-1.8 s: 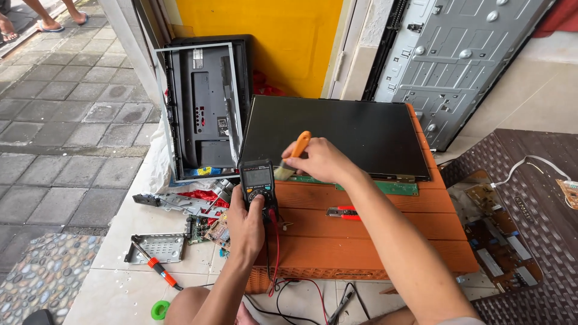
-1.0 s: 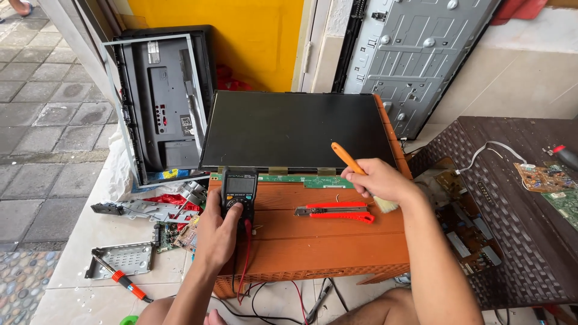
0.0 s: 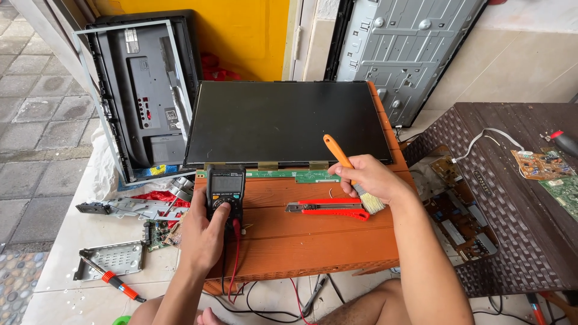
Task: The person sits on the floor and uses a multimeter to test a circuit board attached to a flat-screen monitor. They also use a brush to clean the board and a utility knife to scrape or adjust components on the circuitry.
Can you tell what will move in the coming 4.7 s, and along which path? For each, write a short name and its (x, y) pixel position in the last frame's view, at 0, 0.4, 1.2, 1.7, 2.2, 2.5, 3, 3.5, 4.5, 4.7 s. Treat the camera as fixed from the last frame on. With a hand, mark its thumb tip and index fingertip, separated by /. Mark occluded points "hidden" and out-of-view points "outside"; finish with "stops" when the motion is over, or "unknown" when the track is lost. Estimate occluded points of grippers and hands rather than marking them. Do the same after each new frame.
orange-handled paintbrush: (352, 173) (352, 167) (337, 193) (338, 205) stops
red utility knife: (329, 208) (329, 208) (323, 212) (316, 218) (378, 158) (370, 180) (366, 182) (362, 182) (367, 183) (372, 180)
right hand: (336, 170)/(333, 179) (343, 165)/(340, 176) (326, 202)/(322, 190) (314, 225)/(319, 211) (369, 171)/(367, 151) (364, 186)/(358, 167) (359, 187)/(354, 168) (354, 190)/(349, 170) (362, 189)/(355, 171) (366, 186)/(359, 170)

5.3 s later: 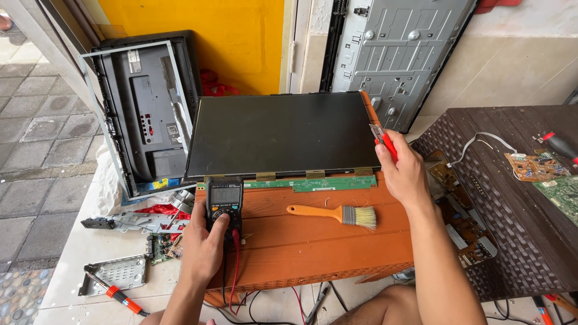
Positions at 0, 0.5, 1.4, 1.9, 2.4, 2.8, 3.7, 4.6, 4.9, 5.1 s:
red utility knife: (388, 146) (393, 162) (355, 164) (350, 169) (347, 171) (347, 171) (351, 170) (354, 169) (351, 171) (348, 170)
left hand: (223, 215)/(222, 203) (223, 215)/(221, 204) (219, 215)/(219, 204) (220, 213)/(214, 191) (220, 213)/(216, 193) (220, 214)/(219, 202) (220, 214)/(217, 200) (327, 215)/(311, 187) (327, 206)/(305, 182) (326, 205)/(305, 180)
right hand: (381, 149)/(382, 137) (383, 159)/(385, 152) (328, 161)/(327, 162) (323, 168)/(322, 168) (315, 172)/(316, 172) (316, 172)/(316, 172) (323, 165)/(322, 166) (325, 169)/(327, 172) (319, 171)/(323, 175) (318, 170)/(321, 174)

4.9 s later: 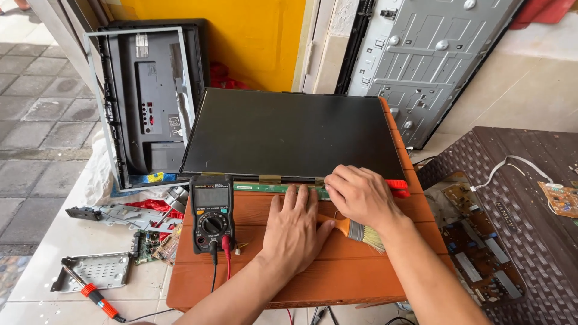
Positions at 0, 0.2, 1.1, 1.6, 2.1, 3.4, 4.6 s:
left hand: (334, 222)/(310, 192) (333, 221)/(311, 190) (334, 221)/(312, 191) (333, 222)/(310, 203) stops

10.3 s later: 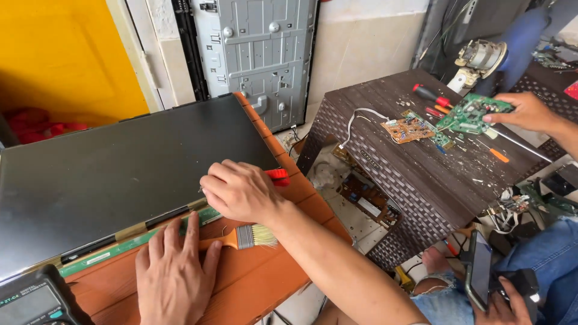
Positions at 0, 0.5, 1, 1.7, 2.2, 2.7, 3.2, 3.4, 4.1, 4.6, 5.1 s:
red utility knife: (247, 182) (242, 173) (241, 195) (240, 197) (242, 198) (239, 197) (240, 196) (242, 197) (208, 211) (243, 195) (246, 195)
left hand: (220, 243)/(192, 214) (220, 243)/(195, 224) (221, 246)/(197, 230) (219, 246)/(196, 229) (218, 245)/(198, 230) (217, 244)/(198, 229) (218, 245)/(198, 230) (219, 245)/(198, 230) (212, 252)/(191, 232) (213, 248)/(192, 228) (213, 245)/(190, 228)
right hand: (207, 182)/(213, 190) (207, 181)/(204, 184) (199, 211)/(208, 212) (198, 210)/(211, 211) (201, 208)/(210, 210) (200, 207)/(209, 211) (200, 207)/(209, 212) (200, 207)/(211, 212) (194, 211)/(197, 209) (195, 200)/(209, 208) (194, 204)/(207, 209)

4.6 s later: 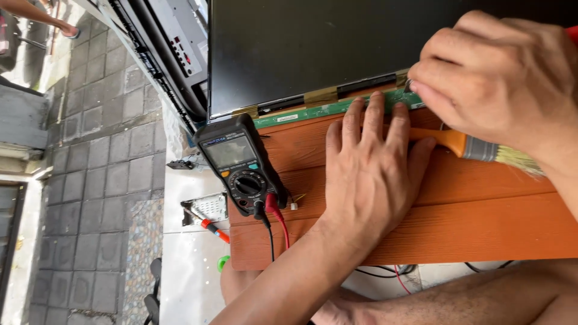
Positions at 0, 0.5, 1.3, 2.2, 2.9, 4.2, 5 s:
red utility knife: (515, 60) (526, 61) (533, 62) (519, 53) (516, 52) (530, 53) (524, 56)
right hand: (413, 60)/(432, 77) (411, 66)/(430, 78) (414, 72)/(429, 74) (414, 63)/(435, 78) stops

